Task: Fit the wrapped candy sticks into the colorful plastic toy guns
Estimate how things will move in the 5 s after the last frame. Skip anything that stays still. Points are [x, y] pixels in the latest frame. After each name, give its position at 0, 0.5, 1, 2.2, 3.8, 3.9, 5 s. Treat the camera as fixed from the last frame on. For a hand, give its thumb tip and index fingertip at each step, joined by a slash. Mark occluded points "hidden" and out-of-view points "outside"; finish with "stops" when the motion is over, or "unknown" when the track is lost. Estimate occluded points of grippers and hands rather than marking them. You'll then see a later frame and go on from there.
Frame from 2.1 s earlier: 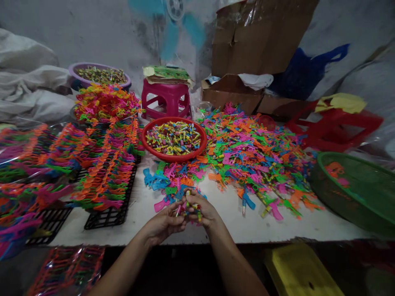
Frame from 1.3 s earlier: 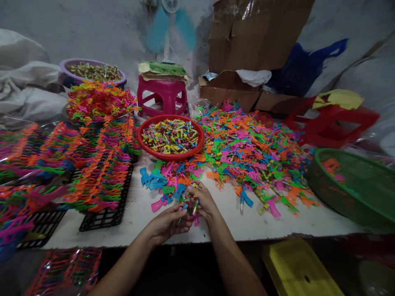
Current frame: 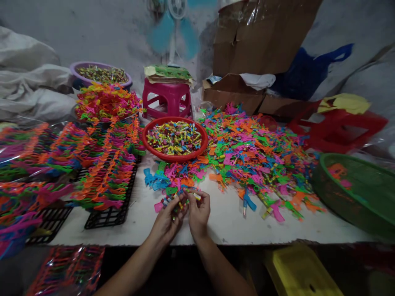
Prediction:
bunch of wrapped candy sticks: [178, 204] [174, 213] [173, 212] [173, 207] [168, 210] [170, 211] [165, 204]
pink plastic toy gun: hidden hidden [197, 200] [200, 196] [239, 152] hidden hidden
left hand: [178, 197]/[179, 194] [179, 212]/[181, 208] [182, 215]/[180, 211] [186, 207]/[184, 206] [180, 207]/[177, 202] [181, 209]/[178, 204] [180, 203]/[181, 202]
right hand: [190, 195]/[193, 194] [181, 210]/[180, 207] [202, 198]/[209, 198] [199, 192]/[203, 195] [230, 154]/[230, 154] [214, 171]/[216, 168] [197, 200]/[193, 203]

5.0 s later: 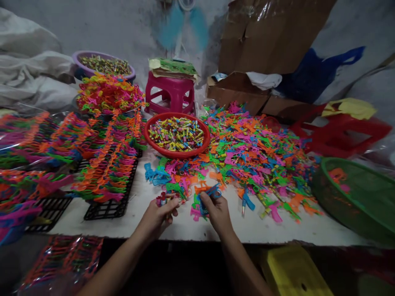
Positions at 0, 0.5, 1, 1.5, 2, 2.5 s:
bunch of wrapped candy sticks: [165, 200] [171, 207] stops
blue plastic toy gun: [212, 192] [197, 200] [224, 168] hidden hidden hidden
left hand: [181, 200]/[181, 198] [185, 206]/[183, 201] [183, 207]/[181, 198] [183, 210]/[180, 203] [184, 210]/[181, 205] [185, 208]/[183, 202]
right hand: [197, 197]/[193, 200] [190, 196]/[184, 196] [226, 161]/[219, 166] [206, 213]/[194, 206] [208, 208]/[207, 205] [194, 204]/[193, 216]

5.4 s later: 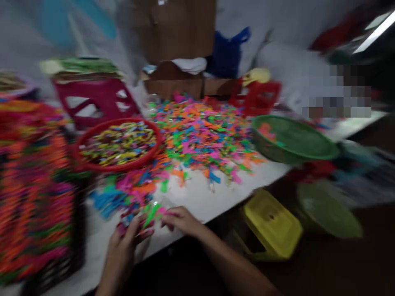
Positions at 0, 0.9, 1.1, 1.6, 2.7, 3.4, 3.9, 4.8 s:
bunch of wrapped candy sticks: [128, 220] [126, 223] [131, 226] [136, 226] [130, 225] [128, 231] [125, 230] [141, 229]
pink plastic toy gun: [163, 213] [150, 201] [148, 202] [141, 211] hidden hidden hidden hidden
green plastic toy gun: hidden hidden hidden hidden hidden [186, 177] [178, 188] [157, 207]
left hand: [138, 218]/[141, 214] [134, 218]/[138, 215] [141, 220]/[139, 215] [146, 221]/[148, 220] [139, 216]/[141, 218] [138, 223]/[139, 219] [137, 219]/[136, 213] [152, 224]/[152, 214]
right hand: [161, 219]/[160, 229] [160, 206]/[157, 206] [159, 198]/[160, 209] [152, 207]/[155, 221] unknown

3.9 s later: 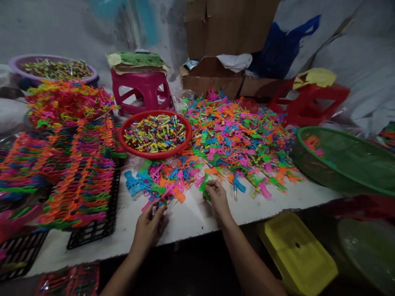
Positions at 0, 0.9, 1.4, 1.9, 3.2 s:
bunch of wrapped candy sticks: [155, 211] [169, 215] [172, 212] hidden hidden
green plastic toy gun: [205, 187] [186, 200] [184, 193] hidden hidden
left hand: [167, 205]/[164, 199] [180, 214]/[179, 204] [178, 213]/[177, 201] [175, 210]/[180, 199] [166, 209]/[171, 201]
right hand: [207, 185]/[208, 184] [188, 203]/[190, 202] [184, 191]/[186, 192] [188, 155]/[188, 151] [236, 151]/[232, 144]

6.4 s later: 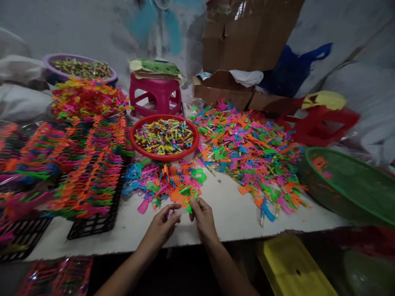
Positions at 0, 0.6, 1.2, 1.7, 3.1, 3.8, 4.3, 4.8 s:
orange plastic toy gun: hidden [200, 196] [188, 202] [192, 202] hidden hidden hidden hidden
bunch of wrapped candy sticks: hidden hidden hidden hidden [188, 132] [178, 207] [175, 211] [176, 211]
left hand: [181, 210]/[181, 208] [174, 208]/[178, 208] [180, 211]/[179, 207] [180, 215]/[181, 210] [172, 203]/[173, 190] [182, 216]/[183, 202] [180, 217]/[177, 210] [183, 219]/[182, 205]
right hand: [192, 199]/[194, 211] [191, 201]/[190, 208] [185, 203]/[185, 212] [186, 207]/[183, 212] [187, 132]/[185, 131] [178, 208]/[175, 204] [177, 205]/[174, 206] [178, 208]/[173, 209]

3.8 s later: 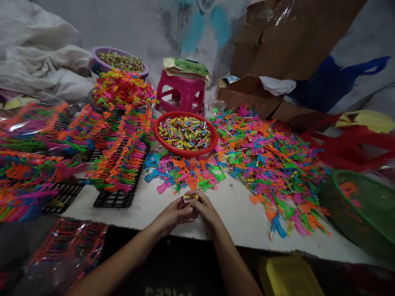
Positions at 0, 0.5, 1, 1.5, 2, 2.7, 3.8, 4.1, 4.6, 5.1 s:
bunch of wrapped candy sticks: [190, 199] [186, 203] [188, 203] [189, 201] [180, 199] [184, 211] [182, 202] [181, 202] [183, 205] [175, 198]
green plastic toy gun: hidden hidden hidden hidden hidden hidden [212, 187] [203, 196] [201, 198] hidden
left hand: [195, 208]/[195, 197] [191, 209]/[188, 203] [194, 212]/[193, 199] [193, 213]/[193, 205] [186, 194]/[186, 193] unknown
right hand: [190, 200]/[188, 196] [190, 198]/[186, 198] [190, 200]/[185, 201] [203, 186]/[201, 184] [189, 199]/[185, 194] [187, 209]/[188, 189] [211, 191]/[214, 187] [201, 194]/[200, 196] [199, 198]/[196, 201] unknown

